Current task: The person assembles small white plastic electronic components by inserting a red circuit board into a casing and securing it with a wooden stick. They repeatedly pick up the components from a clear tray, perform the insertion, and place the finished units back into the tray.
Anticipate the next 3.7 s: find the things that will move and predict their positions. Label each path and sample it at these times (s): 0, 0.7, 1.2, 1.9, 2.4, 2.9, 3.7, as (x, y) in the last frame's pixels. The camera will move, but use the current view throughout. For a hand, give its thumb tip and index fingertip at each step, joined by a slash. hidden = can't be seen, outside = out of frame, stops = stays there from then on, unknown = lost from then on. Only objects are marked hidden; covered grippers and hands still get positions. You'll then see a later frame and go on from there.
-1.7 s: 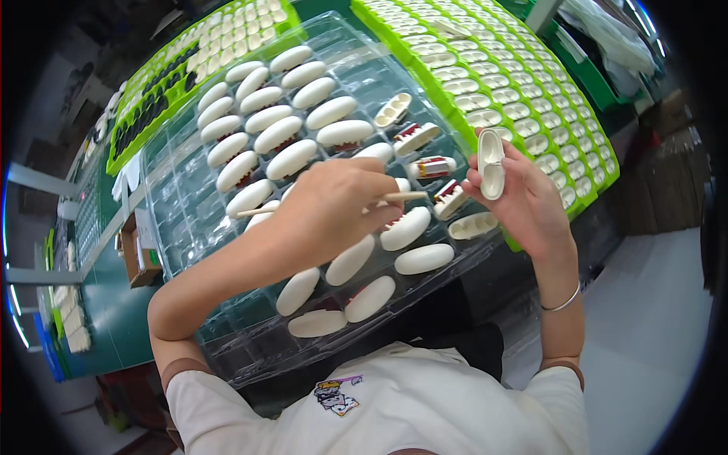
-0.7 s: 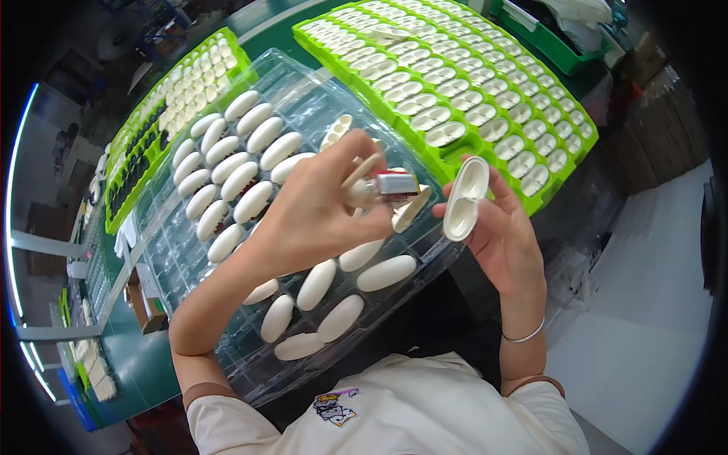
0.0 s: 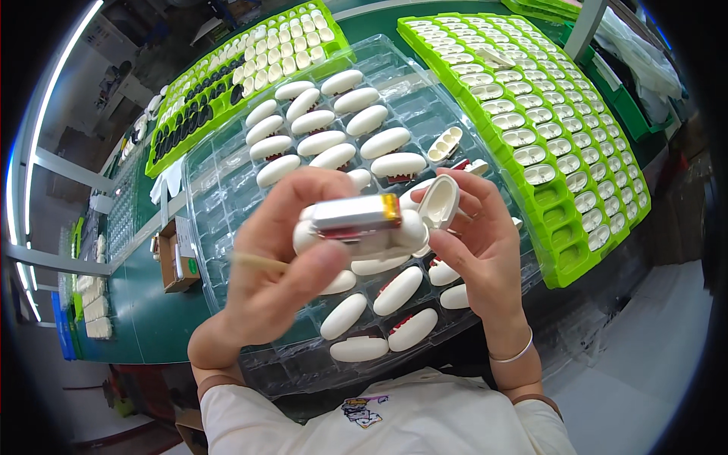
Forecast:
thin wooden stick: (264, 263) (311, 208) (323, 208) (320, 204) (321, 206) (322, 208) (355, 219)
white hinged plastic casing: (436, 212) (420, 206) (420, 208) (421, 211) (420, 213) (412, 216) (453, 211)
white insert with red circuit board and battery: (359, 225) (376, 203) (384, 210) (377, 206) (382, 213) (382, 217) (446, 213)
left hand: (338, 246)/(343, 190) (376, 238)/(355, 215) (382, 249)/(364, 224) (377, 243)/(361, 222) (379, 250)/(358, 226) (377, 254)/(362, 231) (387, 262)/(358, 229)
right hand: (429, 238)/(443, 173) (410, 236)/(430, 161) (402, 233)/(427, 166) (408, 239)/(422, 166) (401, 241)/(419, 172) (396, 247)/(409, 177) (464, 209)/(435, 177)

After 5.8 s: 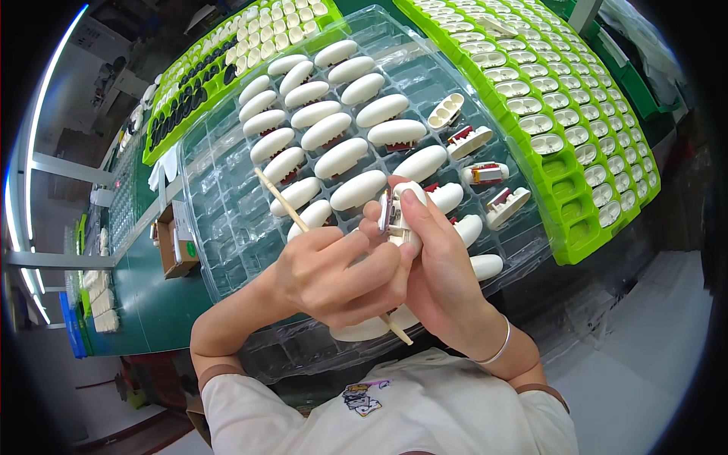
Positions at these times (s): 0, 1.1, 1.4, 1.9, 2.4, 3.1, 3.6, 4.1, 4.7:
thin wooden stick: (330, 255) (357, 233) (355, 233) (372, 210) (420, 266) (421, 269) (424, 268) (424, 279) (425, 276)
white hinged plastic casing: (411, 216) (422, 208) (422, 210) (426, 206) (480, 216) (483, 220) (482, 221) (488, 226) (473, 234)
white insert with red circuit board and battery: (394, 214) (405, 204) (406, 204) (417, 196) (471, 199) (471, 203) (469, 204) (475, 214) (459, 220)
left hand: (382, 250)/(400, 257) (405, 259)/(382, 215) (404, 258)/(381, 215) (399, 243)/(386, 199) (406, 282)/(413, 263) (404, 285)/(412, 267) (411, 284)/(423, 253) (410, 294)/(422, 259) (413, 290)/(411, 279)
right hand: (414, 191)/(389, 185) (434, 184)/(405, 163) (441, 185)/(413, 159) (448, 174)/(419, 162) (528, 197)/(495, 148) (524, 204)/(512, 158) (520, 203)/(496, 161) (532, 218)/(510, 164) (497, 226)/(500, 175)

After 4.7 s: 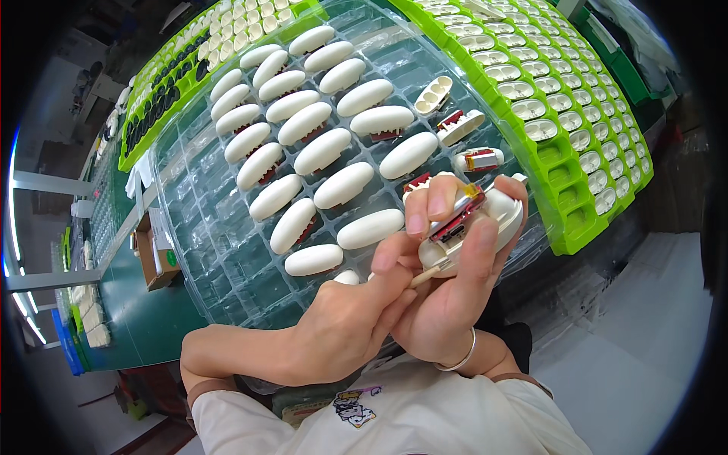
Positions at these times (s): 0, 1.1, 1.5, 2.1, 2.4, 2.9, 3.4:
thin wooden stick: (421, 279) (411, 272) (322, 210) (299, 203) (292, 213) (326, 222) (302, 270)
white hinged plastic casing: (478, 235) (452, 232) (420, 230) (415, 216) (423, 222) (446, 211) (437, 214)
white insert with red circuit board and battery: (461, 221) (434, 218) (393, 212) (382, 205) (389, 209) (436, 183) (426, 182)
left hand: (409, 294)/(406, 283) (399, 289)/(403, 281) (377, 241)/(368, 208) (371, 242)/(351, 190) (361, 238)/(354, 188) (323, 248)/(321, 232) (344, 254)/(344, 243)
right hand: (505, 227)/(505, 168) (491, 216)/(457, 158) (441, 218)/(422, 147) (392, 240)/(406, 173) (391, 250)/(418, 178) (451, 222)/(444, 169) (470, 205)/(434, 168)

